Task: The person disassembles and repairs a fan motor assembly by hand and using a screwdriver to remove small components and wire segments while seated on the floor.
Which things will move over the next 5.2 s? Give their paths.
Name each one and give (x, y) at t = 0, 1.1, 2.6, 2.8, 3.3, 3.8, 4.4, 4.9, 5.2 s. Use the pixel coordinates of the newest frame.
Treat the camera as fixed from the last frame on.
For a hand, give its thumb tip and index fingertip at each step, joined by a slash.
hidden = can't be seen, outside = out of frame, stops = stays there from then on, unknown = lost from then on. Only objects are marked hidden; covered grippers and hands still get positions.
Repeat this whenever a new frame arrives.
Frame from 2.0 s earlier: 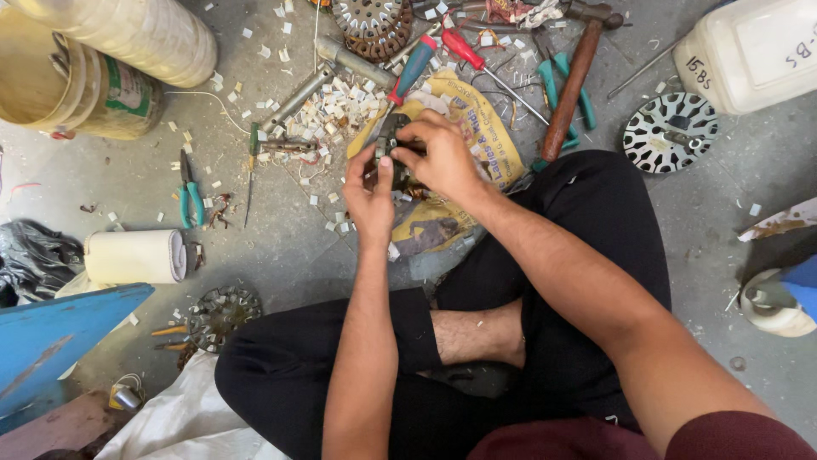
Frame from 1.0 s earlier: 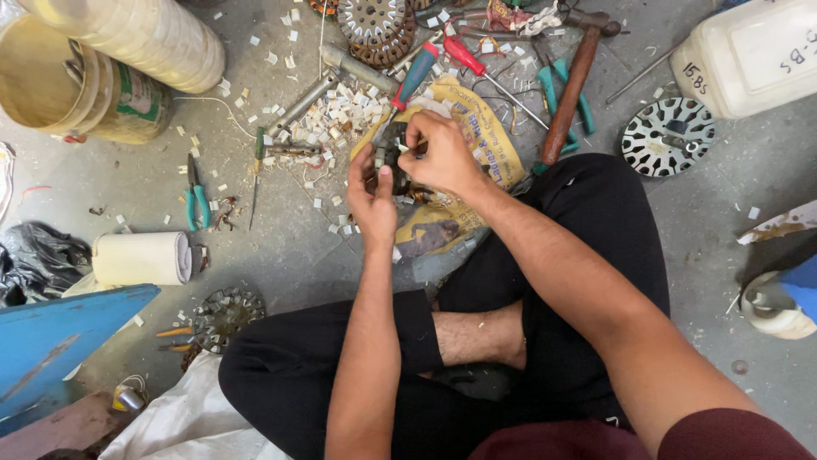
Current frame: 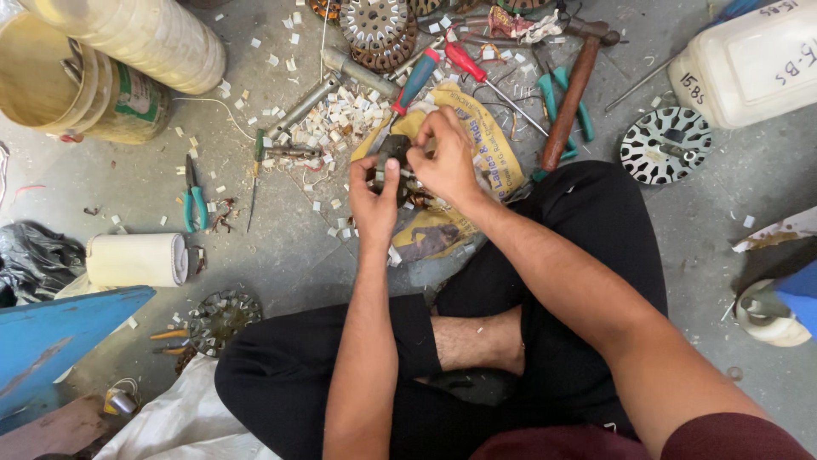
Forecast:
left hand: (392, 163)/(382, 162) (391, 174)/(374, 149) (373, 165)/(369, 157) (375, 165)/(372, 157) (381, 167)/(367, 155) (381, 168)/(377, 160) (376, 169)/(357, 151) (366, 167)/(364, 163) (365, 167)/(361, 163)
right hand: (416, 152)/(422, 140) (416, 164)/(410, 147) (392, 167)/(397, 151) (394, 165)/(398, 157) (399, 168)/(405, 157) (400, 168)/(407, 160) (393, 170)/(396, 159) (401, 159)/(411, 148) (389, 173)/(389, 152)

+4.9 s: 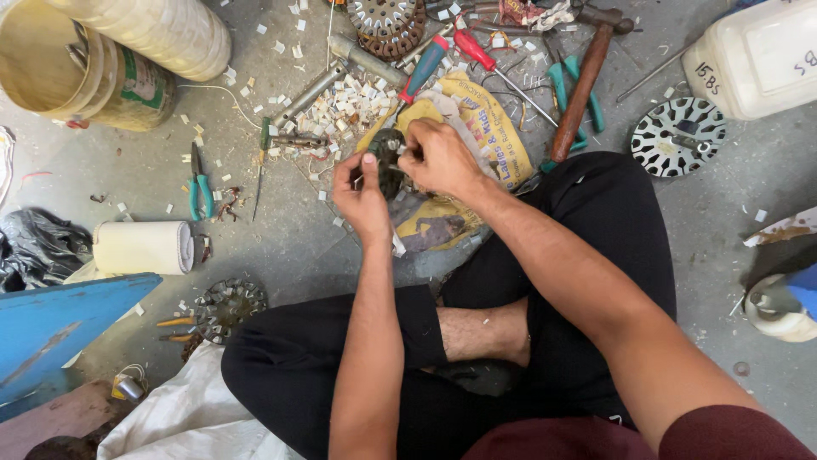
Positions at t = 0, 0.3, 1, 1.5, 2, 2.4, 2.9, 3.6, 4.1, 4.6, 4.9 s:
round slotted metal fan stator with shaft: (387, 160) (385, 161) (386, 162) (385, 170) (388, 172) (386, 173) (392, 170) (390, 175) (394, 172) (393, 171) (387, 177)
right hand: (405, 150)/(415, 139) (393, 164)/(393, 143) (403, 156)/(408, 151) (391, 163)/(398, 155) (406, 170)/(409, 153) (396, 161)/(403, 158) (401, 158)/(410, 156) (399, 162)/(405, 166) (404, 166)/(414, 170) (402, 166)/(409, 162) (410, 166)/(424, 162)

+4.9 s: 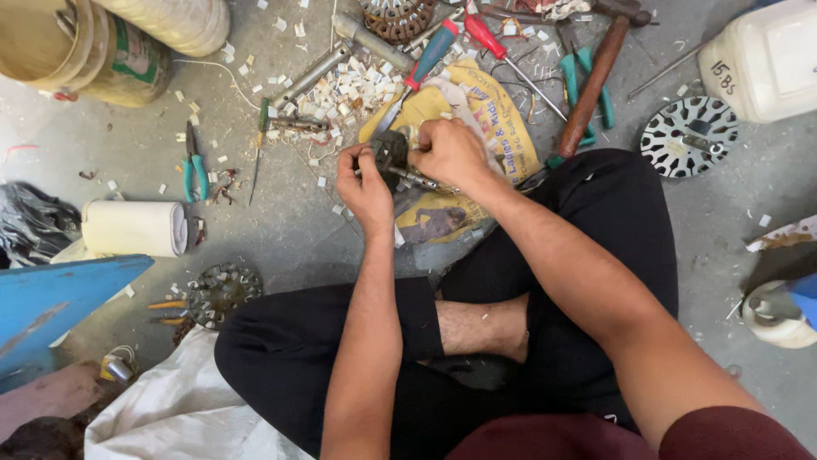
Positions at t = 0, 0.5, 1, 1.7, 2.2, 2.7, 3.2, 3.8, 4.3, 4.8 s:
round slotted metal fan stator with shaft: (388, 160) (387, 160) (368, 155) (424, 130) (398, 152) (399, 144) (393, 142) (401, 135) (401, 143) (393, 148)
left hand: (365, 150)/(370, 148) (364, 153)/(351, 141) (338, 148)/(348, 146) (418, 165)/(398, 122) (377, 151)/(351, 134) (385, 156)/(385, 137) (380, 182)/(379, 133) (391, 182)/(379, 128) (396, 182)/(377, 131) (381, 162)/(375, 145)
right hand: (412, 150)/(427, 146) (398, 165)/(405, 150) (395, 158)/(388, 135) (445, 122)/(423, 134) (404, 153)/(401, 175) (402, 149)/(389, 178) (399, 145)/(373, 187) (404, 155)/(383, 189) (406, 175)/(420, 202) (398, 162)/(401, 203)

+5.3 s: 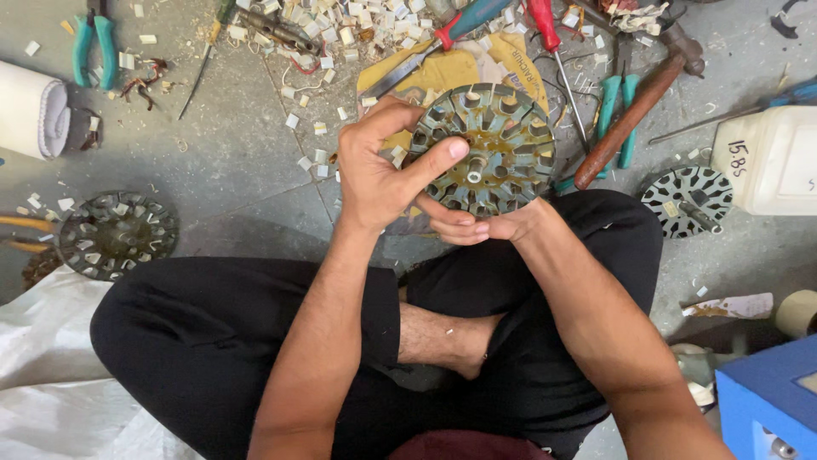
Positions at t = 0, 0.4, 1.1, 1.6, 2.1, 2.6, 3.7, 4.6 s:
round slotted metal fan stator with shaft: (481, 151) (497, 142) (502, 140) (636, 47) (570, 46) stops
bunch of copper wire scraps: hidden hidden hidden (443, 152) (446, 161) (393, 220) (432, 190) (390, 190)
left hand: (455, 142)/(433, 124) (431, 120)/(440, 114) (428, 126)/(443, 99) (426, 171)/(421, 143) (422, 157)/(432, 141) (401, 220)/(415, 205) (456, 200)/(451, 158) (401, 155)/(398, 167)
right hand: (457, 155)/(471, 214) (476, 144)/(432, 192) (482, 133)/(428, 180) (633, 67)/(607, 75) (579, 85)/(607, 79) (487, 177)/(483, 162) (483, 196)/(504, 179) (427, 198)/(427, 158)

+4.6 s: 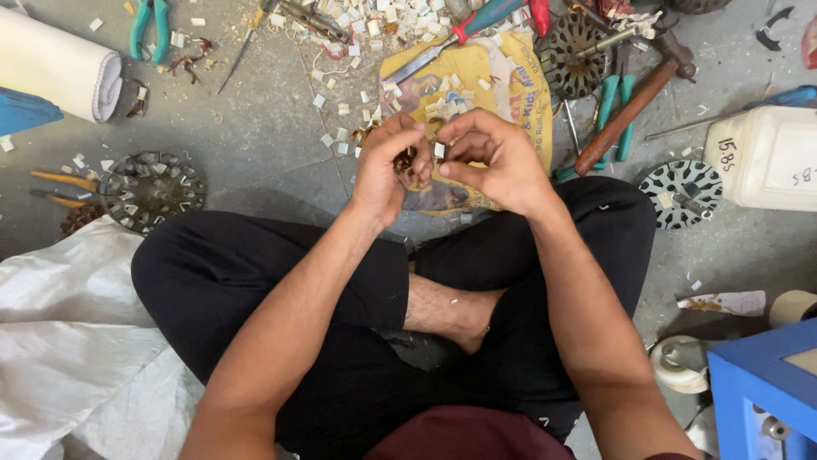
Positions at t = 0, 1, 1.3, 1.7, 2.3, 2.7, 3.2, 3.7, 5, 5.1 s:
bunch of copper wire scraps: (408, 160) (433, 157) (422, 146) (430, 146) (420, 144) (392, 147) (425, 149) (406, 152) (416, 160) (416, 158)
left hand: (420, 128)/(417, 140) (459, 150)/(445, 147) (416, 120)/(422, 125) (425, 127)/(437, 125) (431, 129)/(430, 125) (386, 122)/(396, 126) (456, 145)/(443, 134) (414, 110)/(411, 123) (406, 110)/(437, 132) (407, 111)/(438, 134)
right hand: (442, 171)/(443, 135) (462, 138)/(465, 130) (497, 110)/(516, 91) (441, 144)/(452, 127) (481, 118)/(493, 105) (480, 148)/(480, 131) (462, 138)/(463, 105) (500, 132)/(496, 119) (443, 157)/(436, 108) (458, 142)/(447, 104)

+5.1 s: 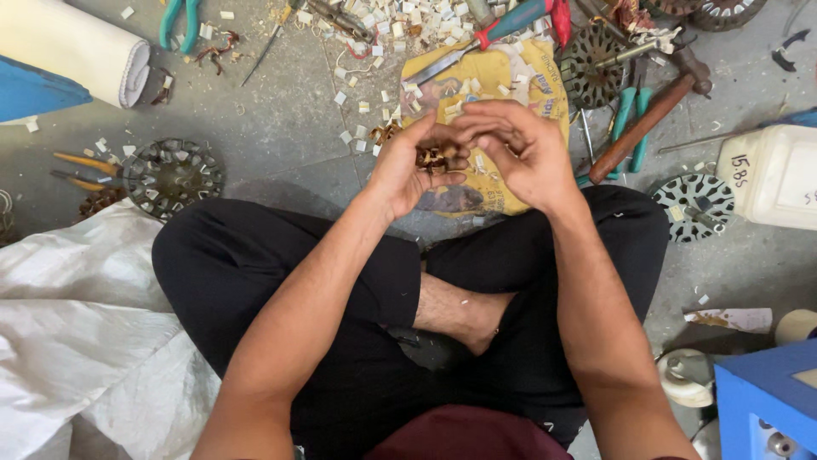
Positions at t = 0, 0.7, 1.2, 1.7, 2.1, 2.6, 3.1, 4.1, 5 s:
yellow printed bag: (484, 128) (484, 128) (484, 128) (484, 128) (484, 128) (484, 128) (484, 128) (484, 93) (594, 244)
bunch of copper wire scraps: (435, 157) (409, 140) (419, 145) (453, 140) (443, 61) hidden hidden hidden hidden
left hand: (430, 111)/(458, 135) (398, 101)/(409, 115) (409, 105)/(427, 121) (476, 129)/(475, 131) (456, 72)/(425, 35) (423, 25)/(435, 31) (382, 55)/(420, 26) (377, 67)/(396, 63) (459, 212)/(465, 170)
right hand: (479, 143)/(472, 104) (474, 137)/(463, 118) (474, 123)/(475, 104) (495, 106)/(456, 105) (473, 30)/(446, 20) outside (394, 225)/(390, 164) (561, 61)/(587, 10) (619, 239)/(662, 202)

